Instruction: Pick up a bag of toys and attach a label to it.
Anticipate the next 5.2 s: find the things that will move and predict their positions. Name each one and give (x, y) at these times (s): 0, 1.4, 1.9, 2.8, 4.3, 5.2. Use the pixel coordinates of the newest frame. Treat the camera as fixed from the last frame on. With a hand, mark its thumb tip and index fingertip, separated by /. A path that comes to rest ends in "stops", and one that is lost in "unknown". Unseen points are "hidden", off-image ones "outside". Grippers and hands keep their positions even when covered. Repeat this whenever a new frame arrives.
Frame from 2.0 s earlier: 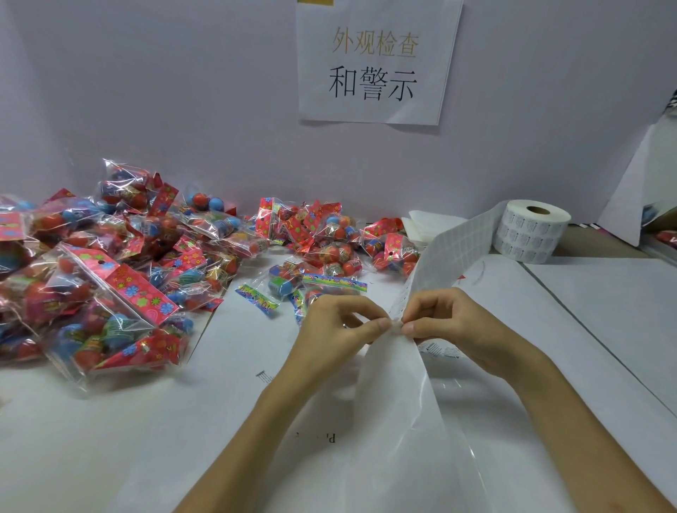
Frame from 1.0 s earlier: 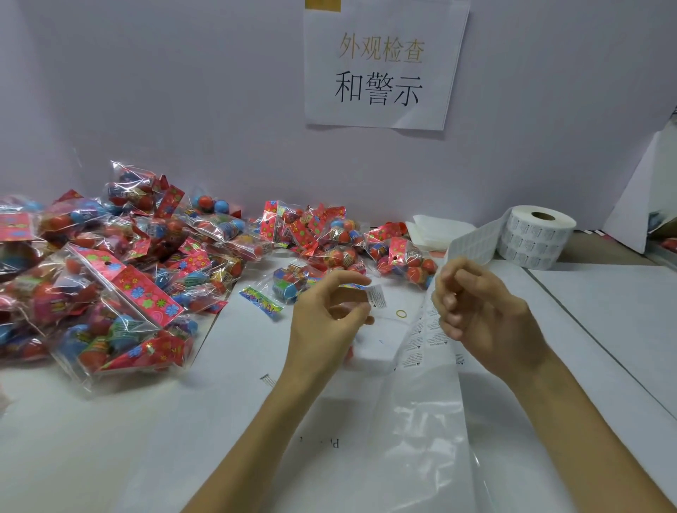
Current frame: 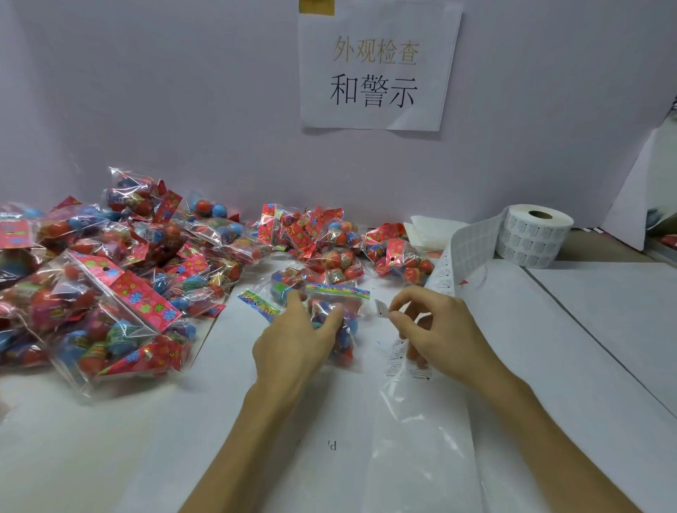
toy bag with green and blue header: (333, 317) (374, 299) (347, 291) (308, 282) (303, 278) (351, 284)
small white printed label: (382, 308) hidden hidden (347, 290) (346, 288) (383, 309)
left hand: (337, 304)/(307, 301) (367, 295)/(366, 281) (362, 302)/(358, 292) (329, 282)/(324, 279) (337, 286)/(315, 272) (376, 307)/(361, 284)
right hand: (390, 311)/(393, 315) (380, 304)/(416, 249) (390, 299)/(424, 245) (376, 321)/(348, 298) (370, 323)/(347, 294) (392, 296)/(385, 299)

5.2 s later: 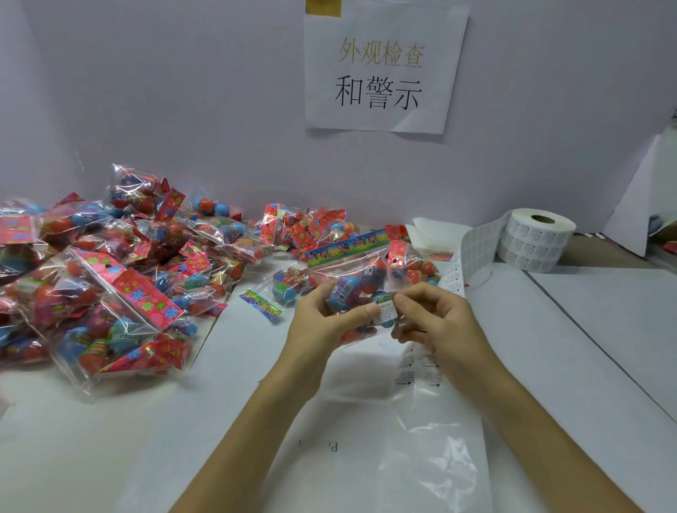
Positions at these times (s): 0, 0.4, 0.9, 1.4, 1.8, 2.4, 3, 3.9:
toy bag with green and blue header: (354, 286) (353, 286) (354, 286) (370, 297) (382, 299) (363, 284) (373, 297) (363, 289)
small white printed label: (386, 311) (385, 312) (381, 307) (389, 323) (399, 322) (383, 310) (388, 325) (380, 311)
left hand: (379, 309)/(364, 285) (379, 307)/(368, 289) (375, 303)/(358, 287) (382, 313)/(350, 287) (396, 319)/(390, 300) (380, 315)/(375, 294) (380, 316)/(373, 295) (375, 299)/(363, 283)
right hand: (395, 297)/(388, 301) (393, 300)/(390, 297) (387, 305)/(383, 288) (384, 302)/(379, 309) (393, 304)/(391, 316) (391, 307)/(381, 286) (388, 303)/(378, 293) (387, 302)/(378, 296)

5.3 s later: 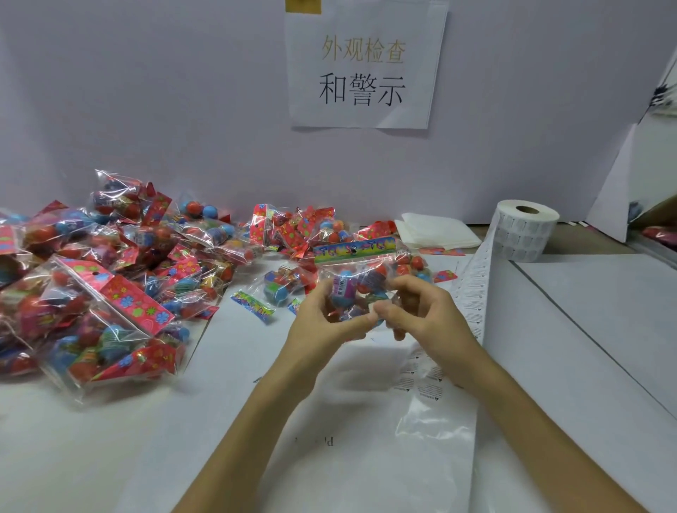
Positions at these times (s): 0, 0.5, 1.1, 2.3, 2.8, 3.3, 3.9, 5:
toy bag with green and blue header: (355, 286) (354, 286) (380, 320) (373, 319) (435, 264) hidden hidden hidden
toy bag with red floral header: (410, 267) (410, 267) (410, 267) (410, 267) (410, 267) (410, 267) (396, 257) (342, 282)
small white printed label: (377, 308) (372, 308) (387, 356) (380, 359) (422, 297) hidden hidden hidden
left hand: (380, 312)/(361, 280) (371, 305)/(360, 285) (377, 295)/(383, 314) (357, 290)/(355, 275) unknown
right hand: (374, 303)/(379, 288) (380, 300)/(373, 287) (384, 294)/(387, 295) (387, 297)/(380, 286) (466, 250)/(465, 248) (594, 246)/(580, 237) (395, 284)/(400, 248) (343, 305)/(353, 270)

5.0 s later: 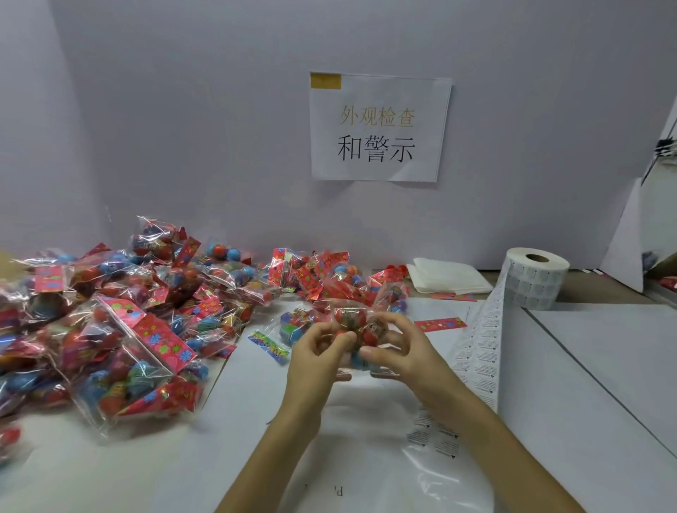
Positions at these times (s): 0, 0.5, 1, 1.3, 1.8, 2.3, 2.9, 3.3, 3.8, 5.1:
toy bag with red floral header: (354, 328) (356, 329) (356, 335) (363, 347) (374, 364) (368, 368) (360, 343) (358, 341) (361, 342) (368, 344)
left hand: (350, 332)/(350, 328) (357, 334)/(353, 335) (349, 341)/(338, 321) (357, 353)/(342, 322) (373, 341)/(379, 342) (354, 340)/(363, 341) (358, 334)/(347, 326) (382, 361)/(370, 335) (381, 362)/(362, 333) (359, 331)/(365, 336)
right hand: (355, 350)/(365, 315) (352, 365)/(360, 324) (358, 341)/(358, 331) (365, 330)/(366, 341) (369, 343)/(371, 339) (358, 350)/(361, 337) (379, 348)/(372, 330) (370, 352)/(376, 325) (378, 332)/(380, 321) (368, 338)/(366, 326)

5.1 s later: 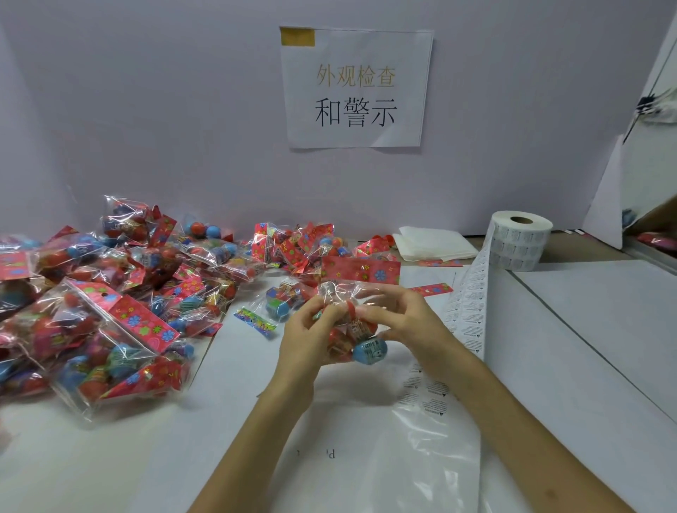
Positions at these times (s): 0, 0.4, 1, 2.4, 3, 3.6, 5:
white label backing strip: (428, 397) (428, 397) (428, 397) (428, 397) (428, 397) (428, 397) (382, 344)
toy bag with red floral header: (354, 312) (349, 312) (348, 317) (337, 294) (331, 298) (357, 278) (340, 312)
left hand: (345, 300)/(351, 305) (339, 313)/(346, 311) (336, 313)/(344, 308) (360, 309)/(344, 284) (343, 296)/(343, 285) (347, 301)/(338, 283) (385, 339)/(376, 316)
right hand: (355, 306)/(352, 295) (349, 327)/(347, 309) (349, 316)/(345, 307) (367, 285)/(350, 294) (364, 290)/(350, 293) (367, 294)/(371, 285) (371, 318)/(363, 317)

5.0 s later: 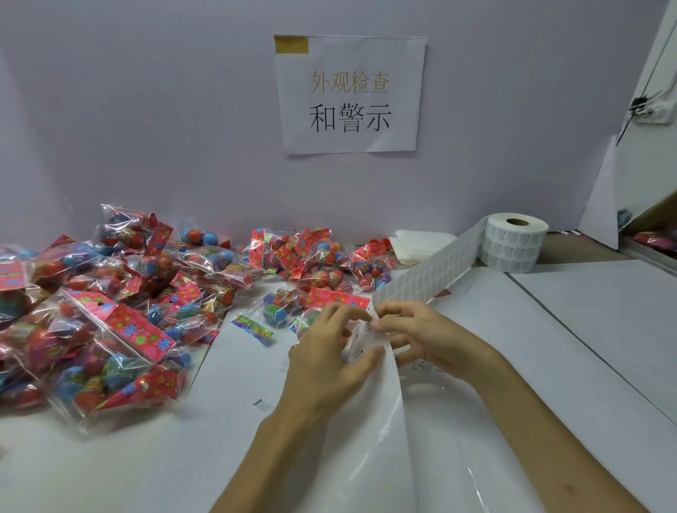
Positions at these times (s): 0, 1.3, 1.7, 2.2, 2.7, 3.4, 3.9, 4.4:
toy bag with red floral header: (336, 312) (336, 312) (336, 312) (336, 312) (336, 312) (336, 312) (336, 312) (322, 337)
small white printed label: hidden hidden hidden (325, 308) (337, 299) (356, 301) (354, 299) hidden
left hand: (382, 344)/(373, 321) (336, 301)/(338, 305) (359, 318)/(359, 320) (316, 301)/(321, 303) (344, 312)/(334, 280) (352, 327)/(358, 274) (319, 326)/(319, 278) (317, 328)/(293, 320)
right hand: (368, 323)/(360, 322) (379, 332)/(368, 315) (375, 331)/(362, 313) (380, 336)/(366, 311) (447, 263)/(443, 275) (362, 301)/(366, 298) (359, 301)/(363, 299) (358, 307)/(345, 291)

